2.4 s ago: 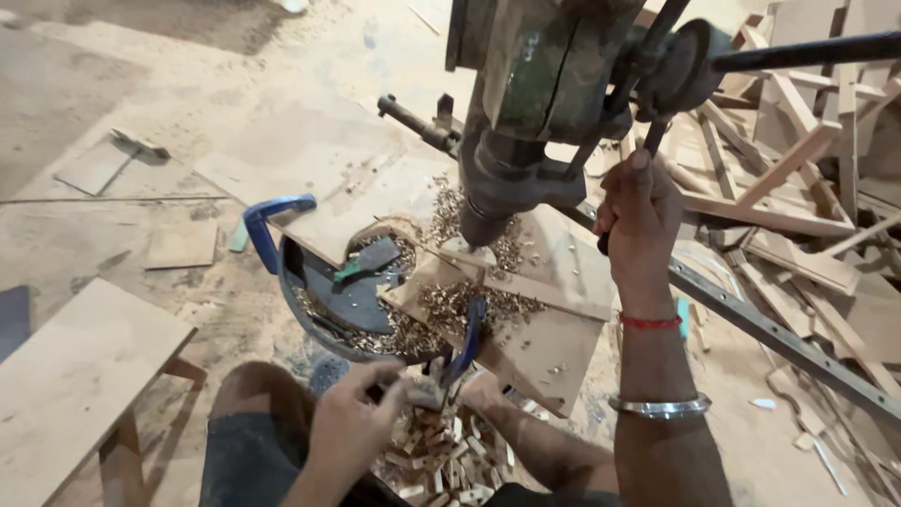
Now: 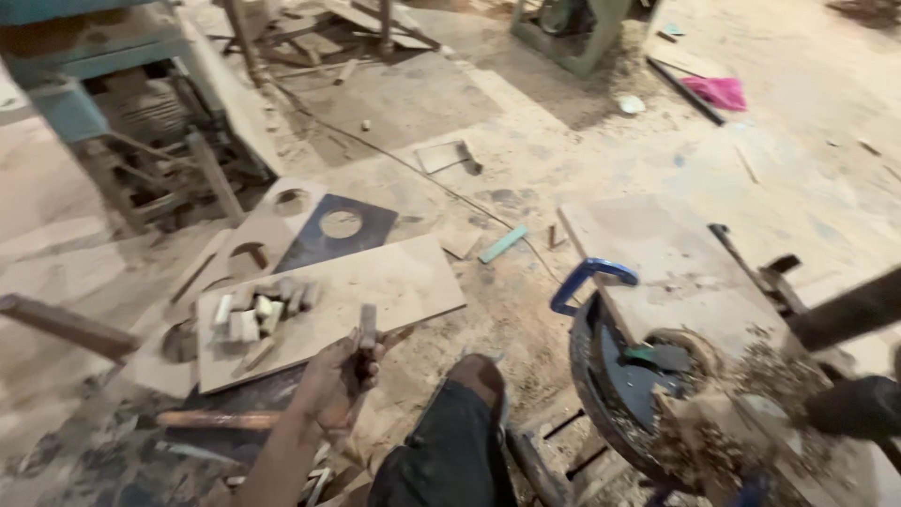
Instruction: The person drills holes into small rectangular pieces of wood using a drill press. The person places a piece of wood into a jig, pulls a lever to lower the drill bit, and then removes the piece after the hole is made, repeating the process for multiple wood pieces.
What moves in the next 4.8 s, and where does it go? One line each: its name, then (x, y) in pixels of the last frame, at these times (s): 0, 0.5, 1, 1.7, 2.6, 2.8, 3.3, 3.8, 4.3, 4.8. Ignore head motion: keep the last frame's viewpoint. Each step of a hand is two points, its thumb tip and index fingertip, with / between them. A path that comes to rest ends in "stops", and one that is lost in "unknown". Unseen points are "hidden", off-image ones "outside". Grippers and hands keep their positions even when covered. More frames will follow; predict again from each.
small rectangular wood piece: (367, 325) (661, 353) (724, 390) (739, 403) (734, 396) (731, 397) (731, 397) (734, 397) (739, 399) (663, 384)
left hand: (351, 331)/(369, 341) (646, 360)/(642, 333) (710, 387)/(717, 377) (715, 388)/(722, 384) (721, 380)/(720, 364) (710, 379)/(718, 369) (712, 382)/(715, 369) (714, 386)/(721, 370) (711, 393)/(732, 377) (635, 393)/(628, 381)

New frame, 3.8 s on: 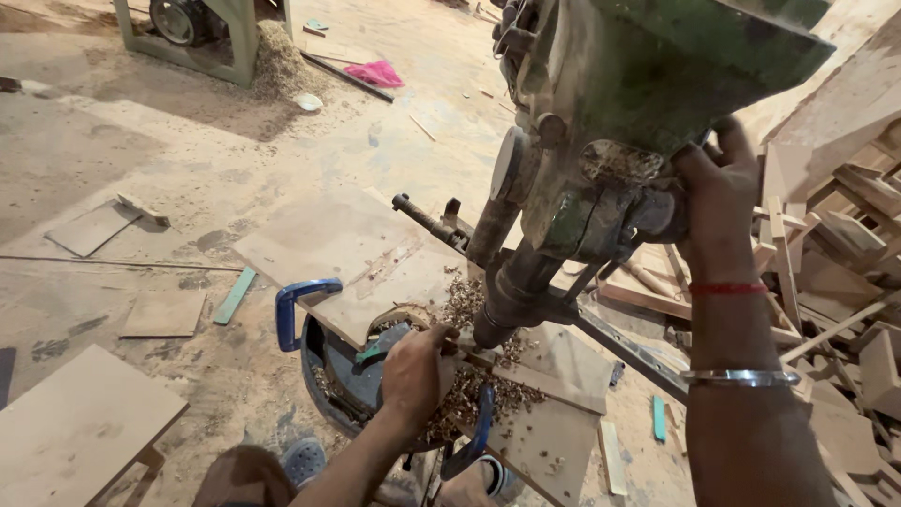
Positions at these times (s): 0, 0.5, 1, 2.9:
drill press feed lever: (664, 215) (659, 211) (690, 217) hidden
small rectangular wood piece: (469, 351) (472, 351) (404, 388) hidden
left hand: (453, 352)/(452, 335) (452, 359)/(460, 337) (384, 415)/(378, 403) outside
right hand: (677, 143)/(688, 110) (648, 273)/(615, 300) (669, 304)/(649, 332) unknown

